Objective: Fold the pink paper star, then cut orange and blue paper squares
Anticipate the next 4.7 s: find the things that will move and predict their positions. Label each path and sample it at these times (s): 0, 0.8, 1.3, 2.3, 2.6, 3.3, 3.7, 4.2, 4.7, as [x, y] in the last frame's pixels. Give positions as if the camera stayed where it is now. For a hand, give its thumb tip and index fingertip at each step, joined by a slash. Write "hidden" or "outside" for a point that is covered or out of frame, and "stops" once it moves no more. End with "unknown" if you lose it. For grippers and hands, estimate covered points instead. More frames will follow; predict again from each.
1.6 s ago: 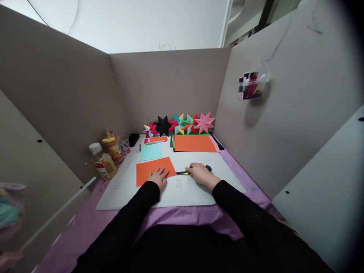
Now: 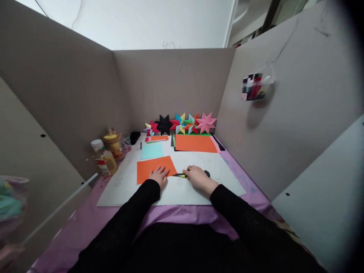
left hand: [165, 177]/[169, 170] [152, 176]/[151, 174] [158, 179]/[158, 172] [155, 170]/[159, 164] stops

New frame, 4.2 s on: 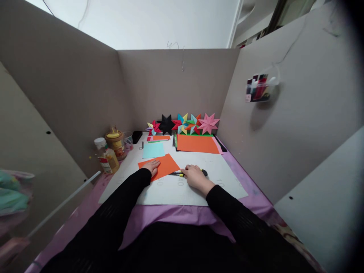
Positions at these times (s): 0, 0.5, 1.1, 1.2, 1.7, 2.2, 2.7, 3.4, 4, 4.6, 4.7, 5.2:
black and yellow utility knife: [188, 174] [187, 174] [182, 175] [182, 175] [180, 176] [174, 177] [162, 182] [209, 162] [211, 164] [212, 163] [215, 163] [217, 163]
orange paper sheet: [159, 167] [159, 168] [159, 168] [159, 169] [160, 168] [160, 168] [160, 168] [159, 168] [160, 168] [160, 168] [159, 168] [161, 175]
left hand: [156, 169]/[160, 163] [156, 169]/[160, 163] [157, 168]/[159, 164] [155, 168]/[157, 163] [153, 166]/[156, 161] [153, 167]/[156, 161] [153, 167]/[156, 161] [150, 166]/[151, 161] [150, 166]/[151, 163] [148, 163]/[147, 160] [146, 162]/[143, 158] [150, 170]/[146, 169]
right hand: [185, 175]/[182, 172] [184, 175]/[181, 173] [180, 177]/[178, 175] [180, 177]/[178, 175] [178, 178]/[175, 176] [170, 179]/[169, 177] [161, 184]/[159, 183] [207, 162]/[207, 157] [215, 167]/[212, 163] [217, 166]/[212, 160] [215, 166]/[211, 158] [173, 161]/[174, 154]

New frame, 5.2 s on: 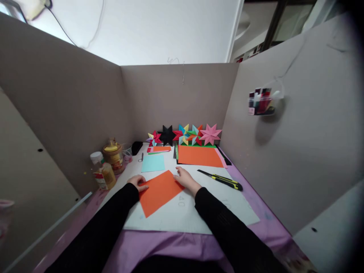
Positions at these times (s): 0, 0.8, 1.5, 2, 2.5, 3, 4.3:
orange paper sheet: [160, 192] [175, 167] [176, 170] [170, 170] [170, 164] [169, 162] [169, 161]
light blue paper square: [153, 162] hidden hidden [169, 170] stops
right hand: [174, 176]/[175, 168] [182, 172]/[183, 164] [185, 172]/[185, 164] [180, 168]/[178, 165] [178, 168]/[176, 164] stops

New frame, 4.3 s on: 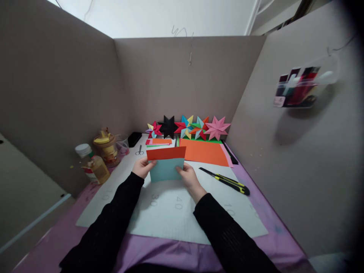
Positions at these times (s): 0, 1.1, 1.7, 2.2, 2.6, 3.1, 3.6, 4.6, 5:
orange paper sheet: [166, 158] [166, 161] [166, 177] [165, 178] [166, 178] [165, 180] [166, 183] [162, 159] [164, 162]
light blue paper square: [167, 170] [166, 170] [165, 193] [161, 194] [161, 195] [160, 197] [160, 200] [176, 161] [175, 155]
left hand: [156, 161]/[157, 156] [157, 162]/[158, 160] [156, 168]/[155, 168] [153, 163]/[153, 162] [157, 166]/[153, 171] [157, 168]/[151, 172] [162, 170]/[165, 167] [157, 152]/[157, 154] [157, 160]/[161, 158]
right hand: [176, 167]/[174, 164] [176, 160]/[173, 158] [183, 171]/[178, 171] [181, 177]/[175, 178] [181, 179]/[174, 179] [180, 182]/[173, 182] [181, 181]/[174, 184] [199, 167]/[178, 163] [175, 176]/[174, 165]

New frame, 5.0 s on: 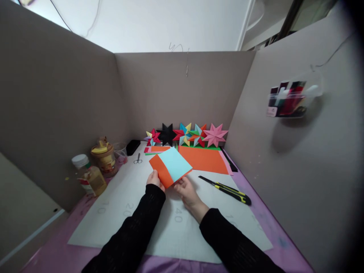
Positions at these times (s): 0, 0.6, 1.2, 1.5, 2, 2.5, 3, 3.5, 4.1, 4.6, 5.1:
orange paper sheet: [163, 171] [174, 175] [171, 177] [173, 178] [173, 180] [171, 174] [169, 173] [173, 182] [174, 184] [178, 177] [170, 176]
light blue paper square: [174, 165] [180, 163] [170, 164] [173, 165] [173, 165] [164, 161] [162, 159] [175, 175] [173, 171] [183, 162] [179, 164]
left hand: [156, 170]/[160, 168] [165, 173]/[162, 171] [164, 174]/[163, 171] [167, 176]/[164, 171] [172, 186]/[171, 183] [172, 179]/[170, 180] [171, 180]/[167, 180] [170, 184]/[168, 181] [169, 182]/[167, 179] [170, 184]/[168, 178] [170, 179]/[170, 180]
right hand: [175, 186]/[174, 174] [180, 179]/[179, 172] [179, 180]/[180, 172] [181, 179]/[181, 173] [180, 180]/[179, 176] [174, 181]/[175, 182] [195, 168]/[195, 171] [183, 179]/[182, 175] [182, 180]/[181, 175] [187, 175]/[189, 172] [180, 178]/[181, 174]

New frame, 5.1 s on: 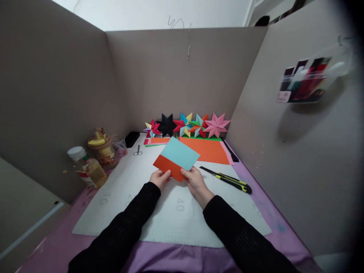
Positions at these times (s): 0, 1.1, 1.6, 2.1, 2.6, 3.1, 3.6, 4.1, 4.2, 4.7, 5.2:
orange paper sheet: [171, 167] [175, 173] [173, 178] [171, 172] [171, 168] [178, 167] [173, 168] [172, 176] stops
light blue paper square: [180, 155] [180, 157] [175, 162] [170, 156] [169, 154] [172, 153] [171, 157] [171, 165] [171, 166] [171, 165] [168, 160]
left hand: [171, 170]/[171, 171] [160, 166]/[161, 165] [172, 176]/[172, 176] [167, 170]/[167, 170] [163, 167]/[162, 166] [174, 173]/[171, 172] [167, 173]/[164, 169] [168, 178]/[167, 171] [169, 179]/[167, 172] [170, 176]/[167, 171] [167, 173]/[165, 171]
right hand: [182, 169]/[182, 165] [182, 171]/[182, 167] [180, 173]/[178, 169] [185, 167]/[186, 170] [181, 171]/[182, 171] [175, 174]/[177, 173] [186, 167]/[186, 166] [179, 176]/[177, 169] [178, 176]/[177, 169] [178, 175]/[177, 168] [184, 168]/[185, 174]

